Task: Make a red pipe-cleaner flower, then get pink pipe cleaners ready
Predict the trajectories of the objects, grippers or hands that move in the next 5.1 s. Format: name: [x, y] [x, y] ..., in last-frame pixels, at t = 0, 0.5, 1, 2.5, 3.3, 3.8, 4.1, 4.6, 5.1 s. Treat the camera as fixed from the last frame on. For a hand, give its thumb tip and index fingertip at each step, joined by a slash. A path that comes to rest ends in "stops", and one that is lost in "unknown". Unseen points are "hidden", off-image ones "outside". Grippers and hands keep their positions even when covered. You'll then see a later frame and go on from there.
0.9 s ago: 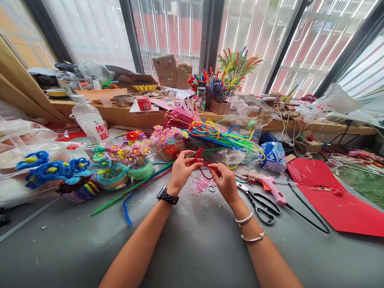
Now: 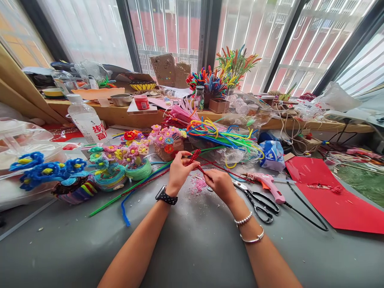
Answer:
red pipe-cleaner flower: [195, 157] [196, 160] [198, 158] [211, 167] [209, 169] [212, 166] [208, 166] [208, 168] [211, 170]
left hand: [200, 163]/[192, 155] [200, 169]/[194, 159] [199, 161]/[195, 159] [209, 169]/[210, 166] [211, 172]/[205, 162] [213, 172]/[209, 167] [206, 165]/[204, 166] [204, 165]/[203, 167] [212, 172]/[209, 169]
right hand: [205, 176]/[201, 177] [208, 174]/[205, 179] [214, 167]/[211, 166] [218, 164]/[215, 162] [214, 166]/[212, 165] stops

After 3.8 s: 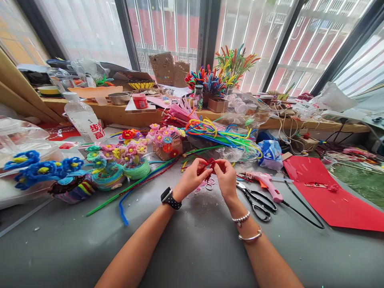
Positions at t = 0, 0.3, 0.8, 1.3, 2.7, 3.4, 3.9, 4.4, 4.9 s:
red pipe-cleaner flower: [210, 165] [207, 166] [206, 168] [209, 169] [209, 172] [208, 168] [207, 167] [189, 158] [190, 160]
left hand: [211, 171]/[208, 166] [204, 164]/[203, 165] [203, 164]/[201, 166] [210, 171]/[208, 168] [212, 174]/[211, 173] [212, 173]/[209, 179] [212, 173]/[211, 178] [189, 163]/[190, 161] [186, 166]/[189, 164]
right hand: [215, 164]/[214, 163] [213, 164]/[212, 164] [211, 165]/[211, 164] [213, 164]/[212, 164] [213, 166]/[207, 162] [211, 166]/[207, 165] [210, 167]/[204, 161] [215, 165]/[211, 162] [212, 167]/[207, 165]

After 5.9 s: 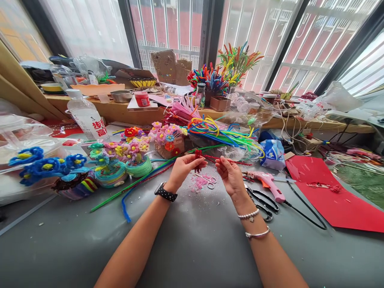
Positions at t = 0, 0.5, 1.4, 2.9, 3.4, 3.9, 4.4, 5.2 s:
red pipe-cleaner flower: [199, 158] [203, 160] [207, 162] [199, 158] [203, 160] [203, 162] [201, 161] [207, 164]
left hand: [203, 159]/[205, 161] [208, 163]/[209, 165] [208, 167]/[210, 165] [201, 158]/[202, 164] [205, 162]/[206, 164] [205, 163]/[203, 169] [204, 167]/[202, 170] [204, 165]/[206, 166]
right hand: [222, 158]/[224, 160] [218, 161]/[218, 161] [214, 163]/[216, 162] [218, 160]/[214, 163] [206, 168]/[206, 160] [208, 168]/[207, 170] [207, 172]/[201, 161] [211, 167]/[208, 164]

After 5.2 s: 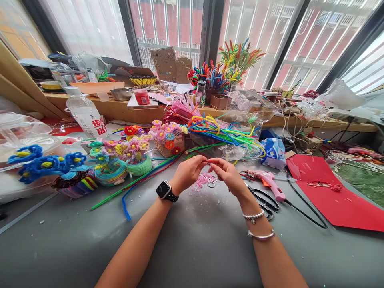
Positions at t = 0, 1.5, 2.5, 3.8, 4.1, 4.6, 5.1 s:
red pipe-cleaner flower: [207, 162] [197, 179] [195, 155] [193, 158] [193, 158] [191, 160] [190, 162]
right hand: [211, 166]/[208, 163] [198, 179]/[200, 180] [202, 171]/[202, 176] [199, 173]/[200, 176] [199, 174]/[199, 178] [198, 173]/[195, 173] [202, 172]/[196, 170]

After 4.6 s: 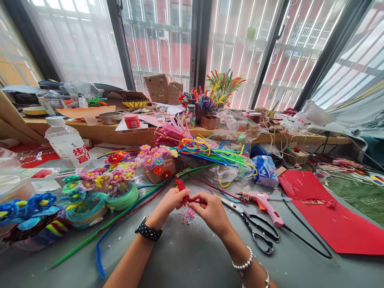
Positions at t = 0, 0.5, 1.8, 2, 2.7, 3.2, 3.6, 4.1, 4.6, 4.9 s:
red pipe-cleaner flower: [182, 189] [181, 192] [180, 187] [181, 188] [181, 187] [185, 183] [193, 187] [208, 185] [213, 187] [213, 187]
left hand: [193, 191]/[185, 203] [192, 192]/[186, 203] [195, 189]/[190, 196] [195, 189]/[194, 191] [194, 187]/[194, 193] [198, 190]/[200, 191] [202, 194]/[201, 204] [204, 200]/[204, 208] [204, 194]/[201, 207] [204, 193]/[200, 204]
right hand: [189, 205]/[187, 205] [194, 202]/[187, 200] [195, 199]/[194, 200] [195, 200]/[194, 200] [194, 198]/[195, 200] [194, 197]/[191, 208] [202, 189]/[198, 194] [202, 190]/[203, 194] [204, 189]/[205, 196] [204, 190]/[203, 193]

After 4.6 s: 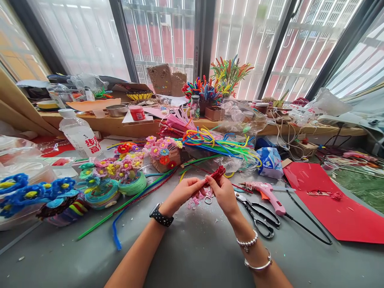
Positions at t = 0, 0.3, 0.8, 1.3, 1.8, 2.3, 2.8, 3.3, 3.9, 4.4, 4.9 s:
left hand: [208, 182]/[205, 193] [208, 180]/[203, 191] [208, 182]/[203, 194] [204, 184]/[204, 193] [205, 185]/[207, 181] [206, 184]/[209, 183] [209, 185]/[205, 193] [207, 188]/[207, 188] [208, 188]/[210, 187] [208, 187]/[210, 185] [209, 182]/[210, 188]
right hand: [208, 177]/[208, 184] [207, 178]/[207, 181] [206, 179]/[208, 194] [204, 181]/[204, 192] [210, 176]/[210, 190] [211, 175]/[209, 190] [207, 179]/[207, 187] [209, 176]/[207, 189] [210, 176]/[211, 191] stops

